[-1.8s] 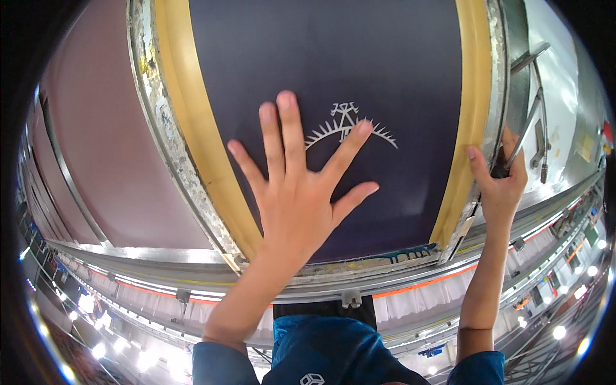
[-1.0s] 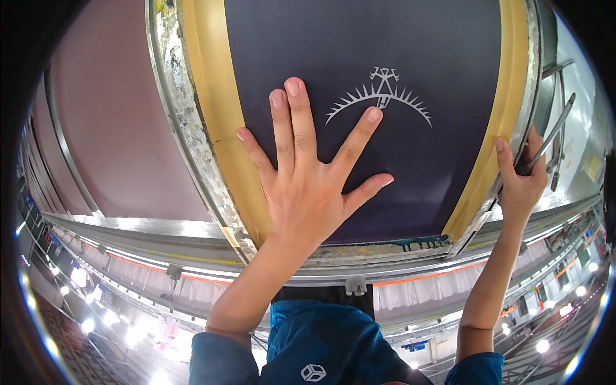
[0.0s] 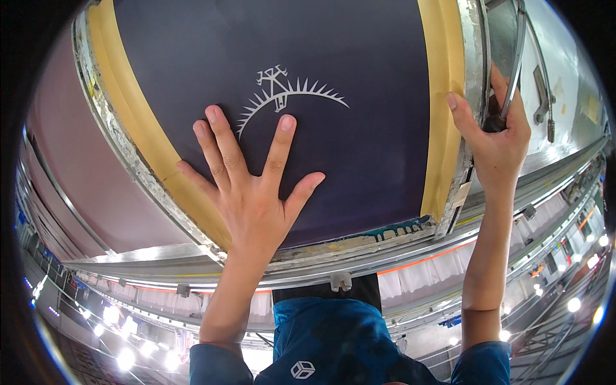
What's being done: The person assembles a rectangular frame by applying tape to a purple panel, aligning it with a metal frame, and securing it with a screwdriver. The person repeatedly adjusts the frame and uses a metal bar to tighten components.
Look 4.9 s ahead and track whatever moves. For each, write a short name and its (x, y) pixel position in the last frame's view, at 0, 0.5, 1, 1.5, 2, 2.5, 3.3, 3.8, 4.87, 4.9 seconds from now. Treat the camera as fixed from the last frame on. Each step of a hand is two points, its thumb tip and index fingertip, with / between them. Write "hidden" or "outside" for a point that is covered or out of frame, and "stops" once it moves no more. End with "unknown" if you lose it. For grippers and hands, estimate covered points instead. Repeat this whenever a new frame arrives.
purple screen in yellow-taped metal frame: (279, 87) (301, 84) (310, 76) (324, 69) (311, 75) (310, 75) (297, 76) (293, 84) stops
screwdriver with red and black handle: (504, 106) (513, 106) (518, 96) (519, 95) (517, 100) (516, 98) (511, 102) (511, 105) (513, 100) (512, 98)
left hand: (322, 178)/(288, 119) (319, 199)/(282, 143) (322, 197)/(287, 140) unknown
right hand: (451, 97)/(478, 64) (461, 92)/(489, 65) (466, 87)/(494, 68) (467, 83)/(498, 67) (467, 93)/(490, 68) (466, 92)/(490, 68) (462, 94)/(485, 64) (459, 98)/(486, 65) (462, 98)/(489, 70) (463, 96)/(489, 69)

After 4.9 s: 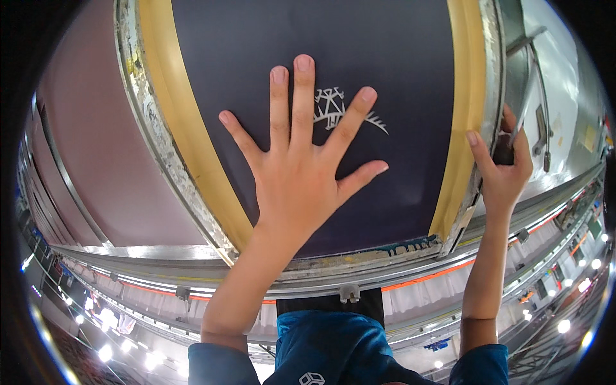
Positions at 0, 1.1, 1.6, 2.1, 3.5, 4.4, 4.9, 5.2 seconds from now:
purple screen in yellow-taped metal frame: (329, 104) (461, 261) (464, 263) (459, 259) (317, 108) (321, 112) (326, 110) (326, 110)
screwdriver with red and black handle: (515, 133) (413, 279) (418, 278) (418, 278) (491, 112) (502, 129) stops
left hand: (380, 167)/(364, 94) (466, 238)/(443, 221) (464, 233)/(441, 219) (461, 227)/(439, 214) (359, 171)/(341, 101) unknown
right hand: (474, 130)/(498, 107) (403, 293)/(420, 279) (406, 292)/(424, 279) (410, 292)/(421, 273) (458, 123)/(490, 98) (466, 139)/(493, 110) (469, 137)/(491, 107) (468, 135)/(493, 122)

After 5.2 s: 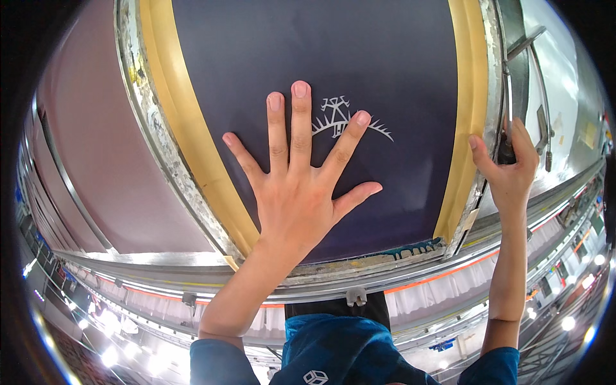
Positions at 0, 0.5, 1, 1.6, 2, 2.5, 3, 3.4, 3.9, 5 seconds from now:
purple screen in yellow-taped metal frame: (335, 114) (334, 110) (332, 110) (334, 111) (331, 111) (327, 113) (326, 112) (327, 112) (341, 109) (357, 103)
right hand: (475, 137)/(499, 124) (475, 139)/(495, 106) (474, 141)/(496, 108) (473, 142)/(495, 107) (474, 139)/(494, 113) (469, 137)/(495, 106) (468, 136)/(497, 101) (467, 135)/(497, 101) (476, 133)/(499, 102) (478, 132)/(504, 107)

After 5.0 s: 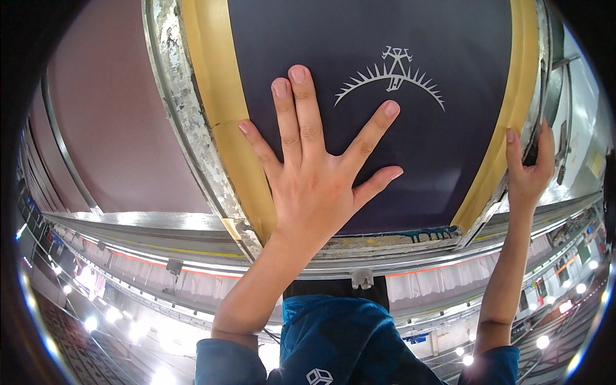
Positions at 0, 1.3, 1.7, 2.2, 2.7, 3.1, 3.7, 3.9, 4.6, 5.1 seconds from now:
purple screen in yellow-taped metal frame: (391, 73) (385, 74) (386, 74) (383, 73) (381, 70) (381, 70) (385, 74) (386, 74) (373, 75) (371, 72)

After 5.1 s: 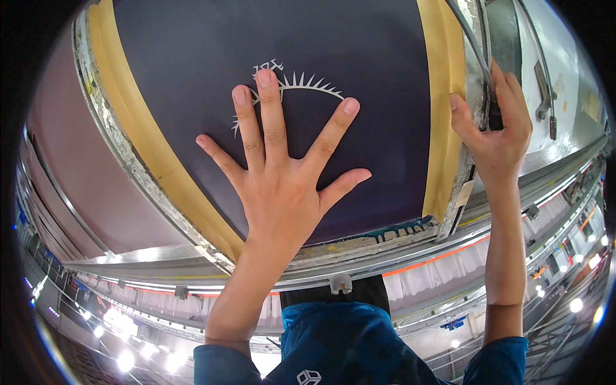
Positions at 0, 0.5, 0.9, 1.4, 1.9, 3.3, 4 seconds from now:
purple screen in yellow-taped metal frame: (279, 87) (275, 86) (287, 90) (293, 90) (292, 89) (289, 83) (281, 93)
screwdriver with red and black handle: (491, 85) (489, 83) (490, 83) (492, 83) (492, 84) (484, 81) (560, 135)
left hand: (369, 177)/(345, 104) (354, 184)/(327, 122) (352, 193)/(324, 132) (356, 195)/(327, 132) (350, 192)/(323, 134) (340, 136)/(309, 69) (296, 284)/(248, 273)
right hand: (455, 99)/(482, 59) (453, 99)/(482, 59) (462, 101)/(486, 70) (464, 103)/(486, 66) (461, 105)/(487, 75) (455, 104)/(481, 68) (520, 131)/(539, 109)

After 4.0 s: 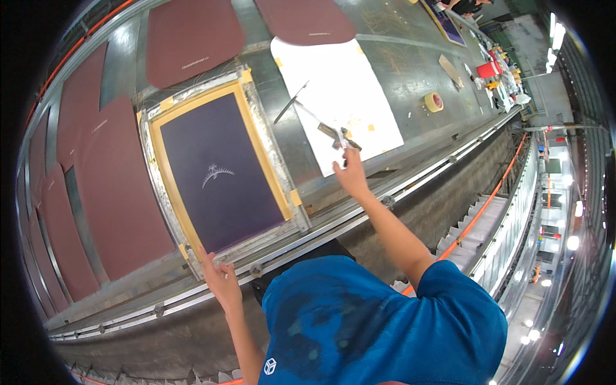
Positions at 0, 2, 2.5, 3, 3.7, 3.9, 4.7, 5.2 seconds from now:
screwdriver with red and black handle: (343, 144) (371, 128) stops
T-shaped metal bracket tool: hidden hidden hidden (346, 282) (258, 283) (227, 285) (230, 279) (230, 278)
left hand: (229, 267)/(204, 244) (331, 289)/(265, 259) (347, 280)/(290, 267) (305, 288)/(293, 267) (255, 293)/(255, 294) (222, 290)/(223, 287) (235, 276)/(225, 268) (237, 275)/(226, 269)
right hand: (335, 162)/(342, 144) (357, 220)/(345, 220) (354, 273)/(351, 268) (332, 261)/(332, 267) (249, 265)/(243, 255) (222, 244)/(221, 238) (228, 237)/(227, 233) (229, 240)/(226, 234)

